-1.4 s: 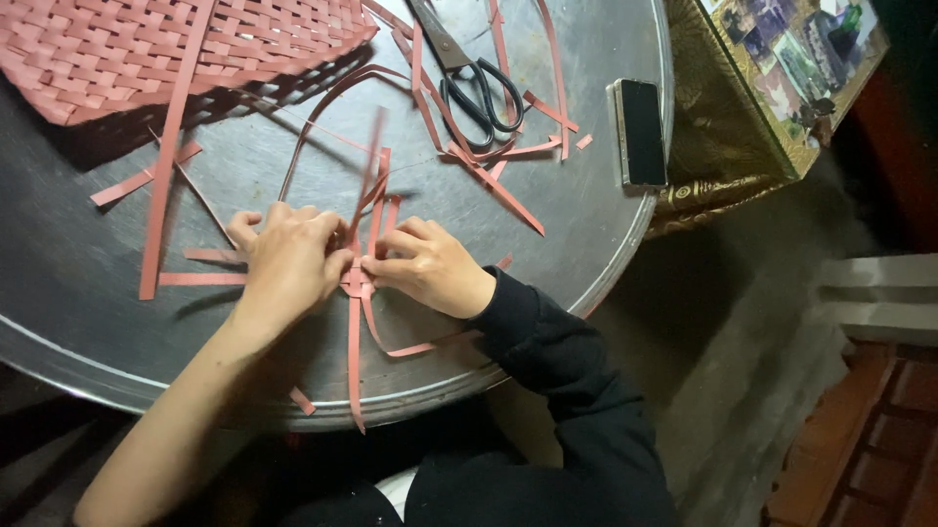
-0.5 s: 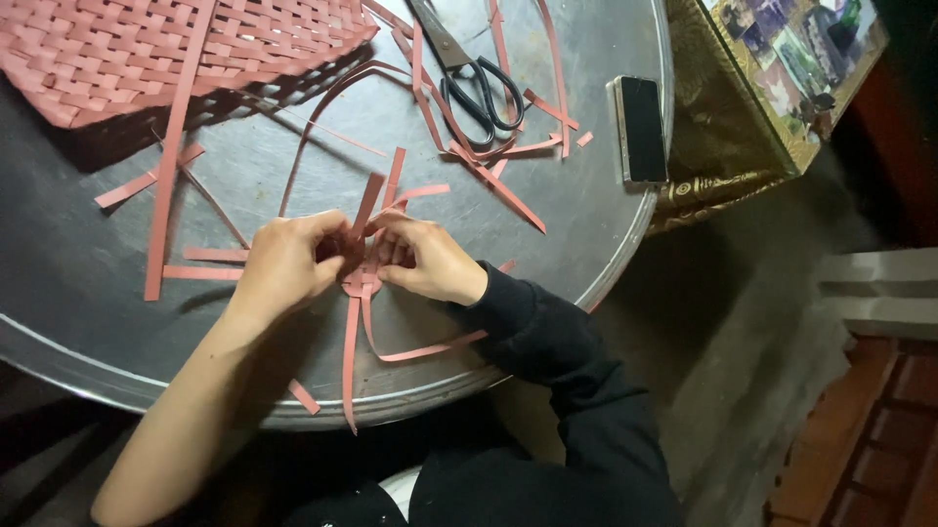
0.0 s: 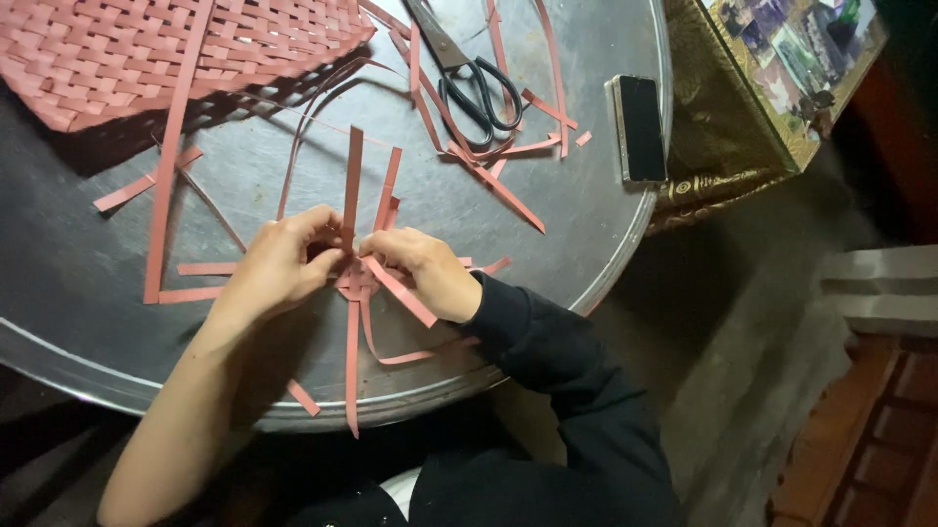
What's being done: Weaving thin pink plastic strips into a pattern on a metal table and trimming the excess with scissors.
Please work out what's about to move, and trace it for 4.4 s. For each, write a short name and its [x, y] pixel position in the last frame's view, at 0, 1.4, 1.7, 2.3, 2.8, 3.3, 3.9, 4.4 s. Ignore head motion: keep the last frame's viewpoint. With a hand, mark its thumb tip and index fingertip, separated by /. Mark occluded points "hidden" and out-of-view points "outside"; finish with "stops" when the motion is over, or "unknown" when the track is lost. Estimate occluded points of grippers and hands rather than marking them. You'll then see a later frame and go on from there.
left hand: [339, 257]/[353, 238] [338, 264]/[332, 229] [341, 268]/[336, 227] [347, 267]/[347, 225] [347, 270]/[353, 237] [359, 276]/[359, 258] [360, 276]/[359, 259] [356, 269]/[351, 266]
right hand: [379, 267]/[362, 255] [360, 254]/[351, 262] [357, 260]/[350, 254] [368, 243]/[350, 235] [380, 250]/[369, 246] [372, 262]/[385, 255] [369, 279]/[391, 268] [367, 280]/[382, 268]

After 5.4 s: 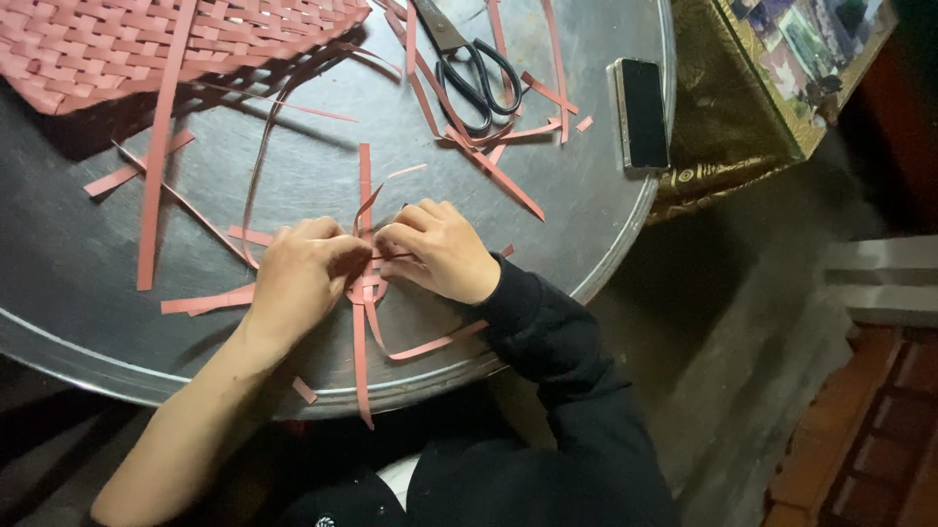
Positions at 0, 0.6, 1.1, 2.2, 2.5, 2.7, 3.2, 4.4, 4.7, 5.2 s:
left hand: [357, 268]/[365, 259] [358, 312]/[372, 259] [356, 307]/[365, 256] [360, 303]/[371, 251] [360, 304]/[374, 252] [363, 304]/[376, 255] [362, 303]/[377, 244] [363, 303]/[370, 257] [362, 305]/[363, 232] [365, 308]/[366, 245]
right hand: [376, 270]/[386, 243] [383, 287]/[378, 251] [374, 281]/[383, 252] [389, 254]/[394, 218] [394, 242]/[375, 230] [385, 236]/[373, 216] [383, 251]/[384, 229] [380, 273]/[372, 233] [378, 277]/[371, 239] [380, 291]/[379, 247]

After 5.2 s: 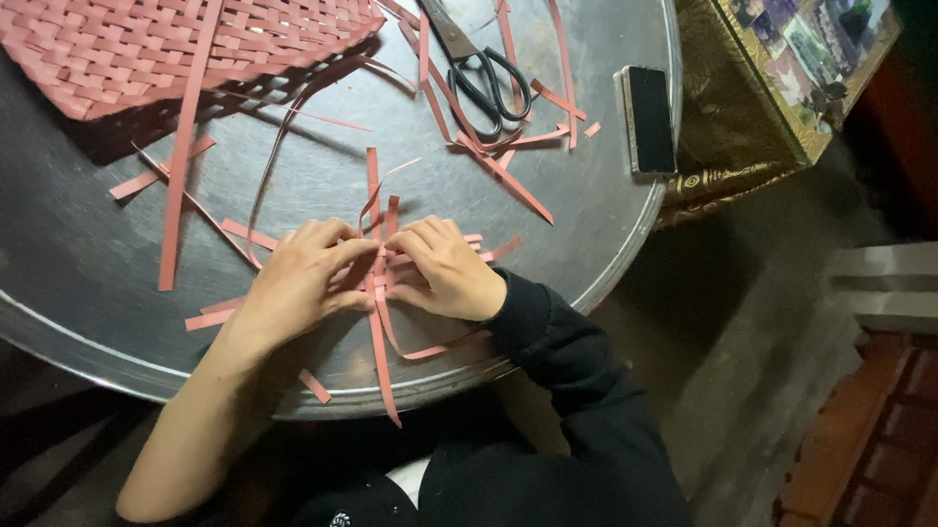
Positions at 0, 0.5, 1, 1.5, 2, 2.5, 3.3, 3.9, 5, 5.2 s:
small woven piece of pink strips: [377, 277] [377, 274] [376, 272] [377, 274] [371, 270] [370, 271] [369, 237] [372, 231] stops
left hand: [374, 312]/[375, 250] [377, 308]/[374, 238] [372, 307]/[371, 248] [366, 304]/[377, 254] [365, 308]/[367, 235] [370, 310]/[365, 248] [370, 271]/[356, 210] [359, 225]/[372, 203] [354, 201]/[352, 160] [363, 204]/[367, 186]
right hand: [389, 295]/[389, 251] [381, 293]/[381, 239] [382, 294]/[392, 244] [386, 288]/[400, 242] [380, 286]/[371, 228] [381, 288]/[375, 246] [389, 243]/[390, 232] [390, 235]/[387, 221] [390, 236]/[388, 214] [388, 236]/[383, 212]

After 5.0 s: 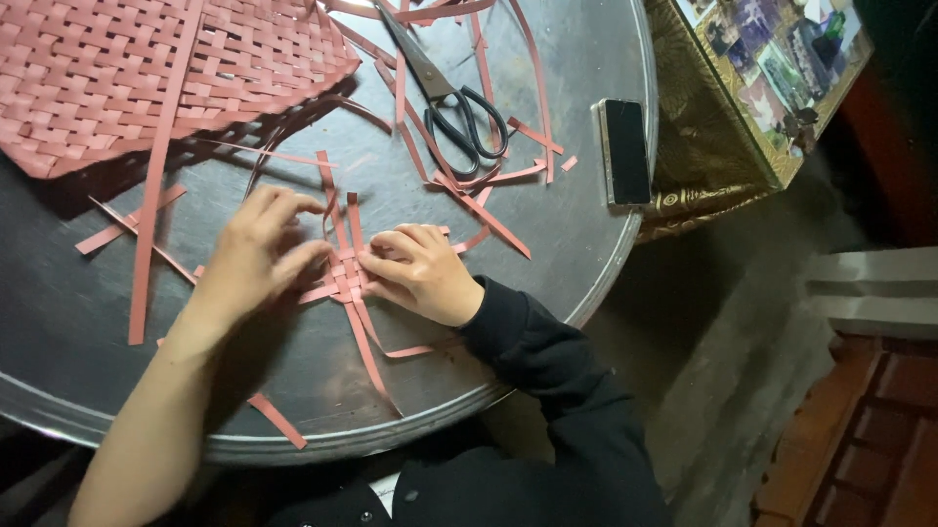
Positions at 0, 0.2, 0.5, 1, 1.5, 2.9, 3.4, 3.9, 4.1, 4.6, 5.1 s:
left hand: [326, 250]/[323, 212] [336, 255]/[339, 237] [326, 265]/[359, 249] [319, 283]/[344, 239] [307, 251]/[332, 234] [332, 264]/[326, 243] [336, 268]/[321, 264] [325, 274]/[328, 253] [326, 275]/[327, 259] [328, 276]/[333, 260] [331, 279]/[335, 242]
right hand: [363, 286]/[361, 264] [361, 284]/[356, 262] [360, 285]/[357, 258] [380, 312]/[377, 282] [366, 325]/[349, 296] [412, 291]/[403, 272] [374, 281]/[372, 277] [376, 273]/[369, 266] [383, 266]/[382, 262] [397, 264]/[387, 265] [391, 261]/[381, 265]

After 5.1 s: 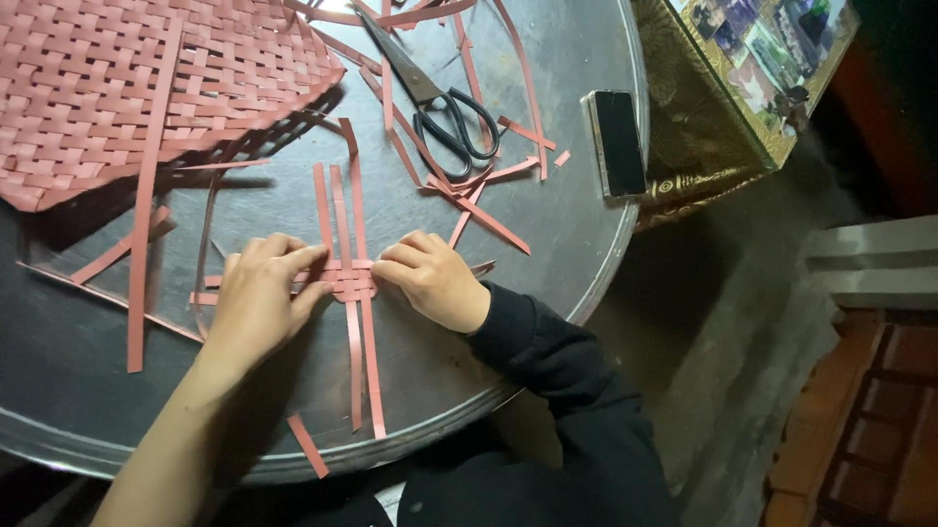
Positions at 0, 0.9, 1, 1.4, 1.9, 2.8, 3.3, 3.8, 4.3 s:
black-handled scissors: [432, 100] [432, 100] [432, 100] [432, 100] [432, 100] [432, 100] [432, 100] [436, 106] [538, 220]
left hand: [325, 291]/[328, 253] [330, 292]/[340, 270] [328, 292]/[337, 275] [326, 292]/[340, 277] [326, 291]/[334, 278] [323, 285]/[320, 255] [321, 282]/[323, 261] stops
right hand: [386, 269]/[376, 273] [369, 255]/[371, 256] [358, 252]/[366, 250] [345, 254]/[364, 251] [369, 243]/[369, 237] [358, 275]/[360, 271] [504, 148]/[505, 136] [473, 164]/[472, 137] [503, 292]/[512, 263]

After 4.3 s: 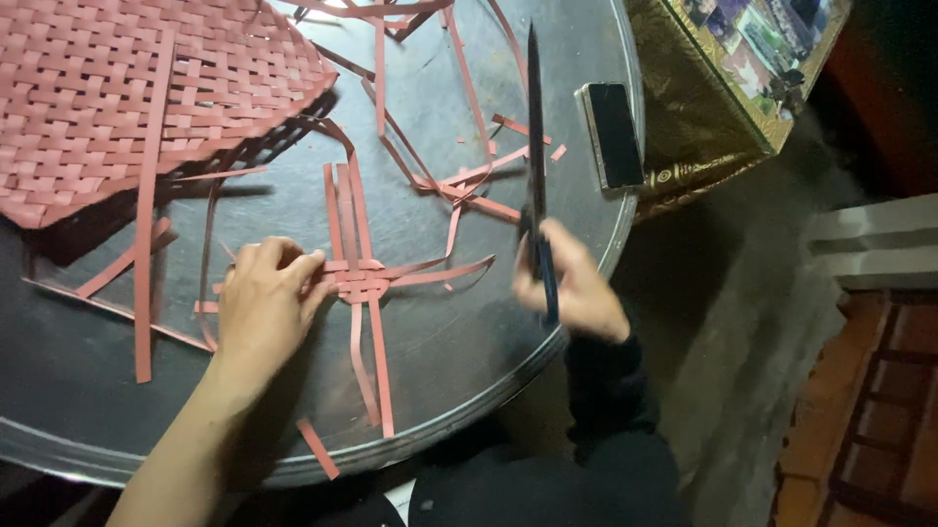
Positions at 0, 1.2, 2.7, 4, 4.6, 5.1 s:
black-handled scissors: [538, 212] [403, 352] [399, 354] [495, 150] stops
left hand: [327, 287]/[322, 264] [330, 286]/[316, 271] [325, 289]/[313, 290] [313, 297]/[314, 293] [297, 285]/[310, 279] [456, 333]/[459, 285]
right hand: [506, 285]/[513, 256] [441, 346]/[426, 405] [406, 367]/[437, 414] [492, 191]/[520, 177] [359, 297]/[359, 279] [384, 279]/[379, 271]

